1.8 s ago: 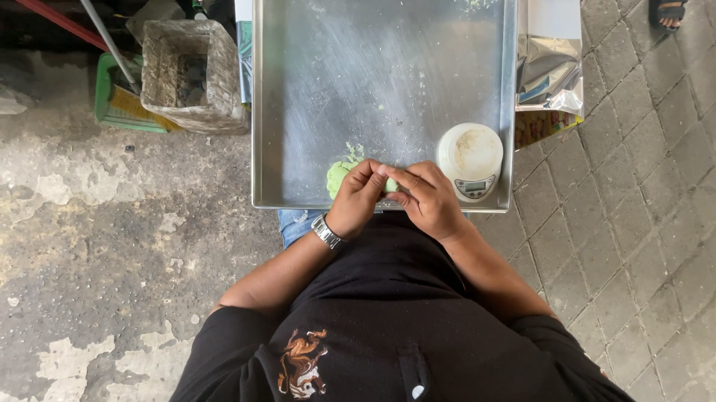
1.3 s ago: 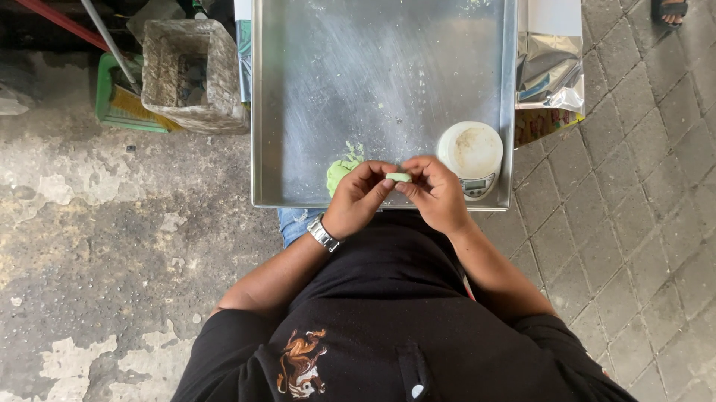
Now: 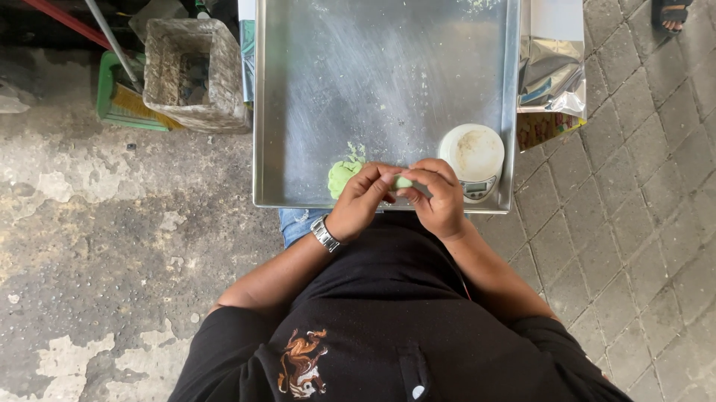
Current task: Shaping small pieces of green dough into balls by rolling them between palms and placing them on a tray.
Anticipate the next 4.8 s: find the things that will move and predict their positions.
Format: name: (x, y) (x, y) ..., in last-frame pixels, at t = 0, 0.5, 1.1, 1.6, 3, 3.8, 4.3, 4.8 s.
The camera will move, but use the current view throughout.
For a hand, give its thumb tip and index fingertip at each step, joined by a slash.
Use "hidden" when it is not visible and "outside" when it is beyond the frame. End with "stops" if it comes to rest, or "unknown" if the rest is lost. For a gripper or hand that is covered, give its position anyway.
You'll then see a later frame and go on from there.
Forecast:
small piece of green dough: (403, 182) (395, 180) (395, 173) (394, 188) (394, 179) (400, 186) (388, 173) (393, 177)
left hand: (388, 173)/(399, 170) (388, 178)/(388, 172) (392, 176)/(396, 168) (387, 173)/(389, 166) (396, 178)/(398, 171) (387, 176)/(400, 177) (384, 171)/(384, 165) (393, 178)/(396, 171)

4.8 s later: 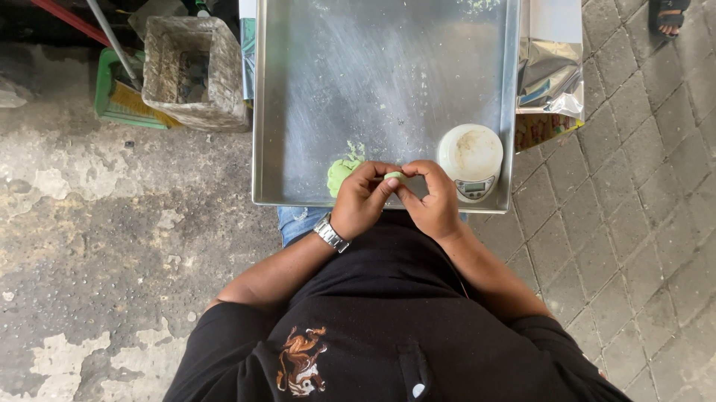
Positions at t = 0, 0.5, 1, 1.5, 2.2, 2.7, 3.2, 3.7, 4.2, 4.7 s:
small piece of green dough: (394, 176) (392, 188) (398, 180) (396, 176) (398, 165) (405, 160) (388, 165) (388, 174) hidden hidden
left hand: (395, 177)/(397, 170) (380, 168)/(386, 179) (402, 186)/(405, 169) (392, 180)/(395, 166) (396, 172)/(394, 162) (337, 135)/(384, 117) (360, 114)/(418, 107) (382, 114)/(431, 118) (361, 116)/(422, 107) (355, 135)/(410, 108)
right hand: (392, 182)/(405, 168) (390, 192)/(395, 171) (390, 185)/(412, 190) (395, 185)/(403, 171) (402, 171)/(405, 164) (412, 168)/(412, 150) (394, 168)/(395, 166) (388, 169)/(388, 170) (359, 183)/(372, 97) (369, 200)/(385, 102)

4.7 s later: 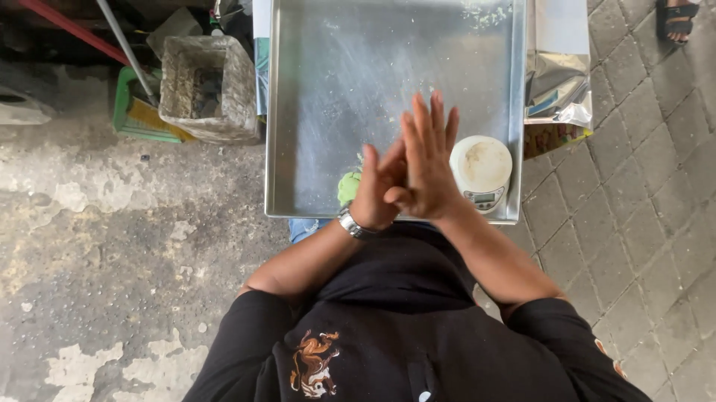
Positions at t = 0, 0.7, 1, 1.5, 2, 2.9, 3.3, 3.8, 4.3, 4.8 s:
left hand: (365, 149)/(419, 122) (360, 153)/(412, 123) (348, 158)/(399, 119) (363, 161)/(411, 129) (368, 160)/(417, 143) (354, 143)/(403, 120) (370, 153)/(411, 133) (362, 144)/(404, 127) (376, 153)/(412, 125) (377, 160)/(417, 141)
right hand: (380, 213)/(395, 119) (390, 215)/(403, 120) (368, 273)/(366, 179) (390, 230)/(401, 138) (381, 222)/(389, 131) (375, 231)/(377, 145) (375, 225)/(381, 140) (376, 247)/(367, 161) (372, 248)/(368, 159) (377, 229)/(379, 143)

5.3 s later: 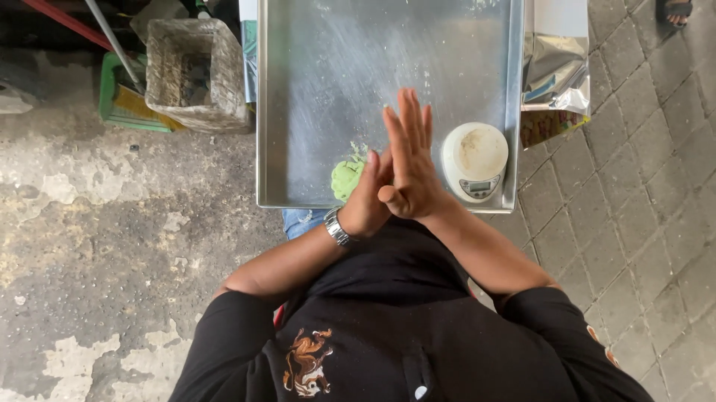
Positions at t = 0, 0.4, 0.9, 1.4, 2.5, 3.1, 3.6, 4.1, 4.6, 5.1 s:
left hand: (371, 148)/(410, 126) (380, 151)/(410, 127) (350, 155)/(371, 105) (356, 154)/(374, 114) (352, 168)/(383, 114) (347, 155)/(376, 110) (373, 149)/(393, 120) (394, 181)/(401, 133) (374, 146)/(414, 132) (372, 133)/(424, 147)
right hand: (380, 205)/(385, 111) (389, 202)/(394, 115) (380, 213)/(388, 128) (360, 250)/(368, 165) (388, 216)/(410, 138) (366, 250)/(376, 173) (377, 236)/(389, 156) (398, 204)/(414, 122) (355, 220)/(356, 145) (348, 243)/(342, 170)

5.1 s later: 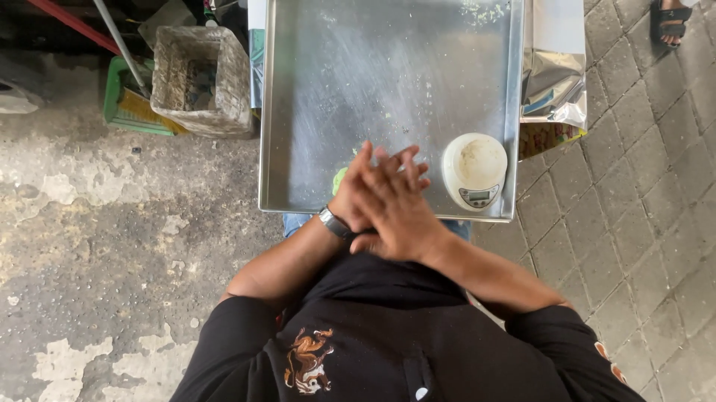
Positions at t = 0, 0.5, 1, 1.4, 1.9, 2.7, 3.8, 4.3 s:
left hand: (372, 140)/(423, 155) (365, 144)/(418, 148) (369, 191)/(399, 153) (367, 176)/(405, 154) (354, 147)/(401, 145) (349, 147)/(397, 142) (349, 148)/(407, 145) (342, 146)/(401, 143)
right hand: (347, 248)/(342, 175) (344, 263)/(339, 184) (350, 247)/(348, 169) (358, 245)/(357, 170) (363, 218)/(370, 147) (365, 217)/(374, 149) (350, 235)/(354, 153) (352, 229)/(357, 155)

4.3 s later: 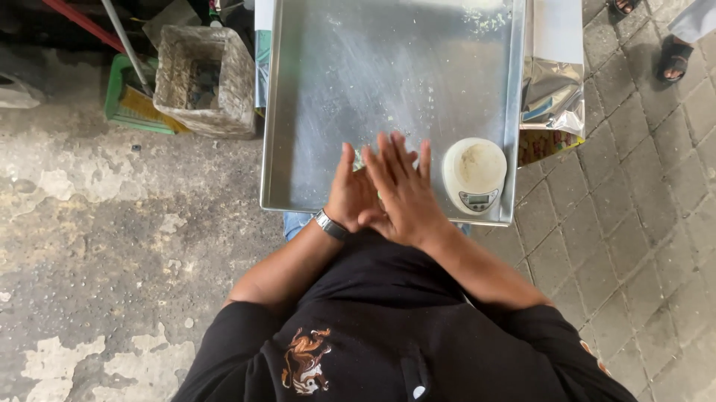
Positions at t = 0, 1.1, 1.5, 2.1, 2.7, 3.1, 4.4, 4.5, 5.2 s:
left hand: (347, 142)/(405, 141) (363, 193)/(381, 148) (363, 147)/(411, 145) (358, 139)/(410, 137) (365, 170)/(412, 139) (372, 154)/(415, 149) (365, 143)/(415, 149) (364, 140)/(414, 146) (354, 210)/(354, 137)
right hand: (354, 224)/(362, 150) (360, 219)/(369, 146) (355, 224)/(362, 147) (357, 226)/(369, 152) (359, 237)/(363, 159) (358, 236)/(362, 155) (354, 211)/(364, 136) (361, 202)/(375, 133) (356, 215)/(363, 142)

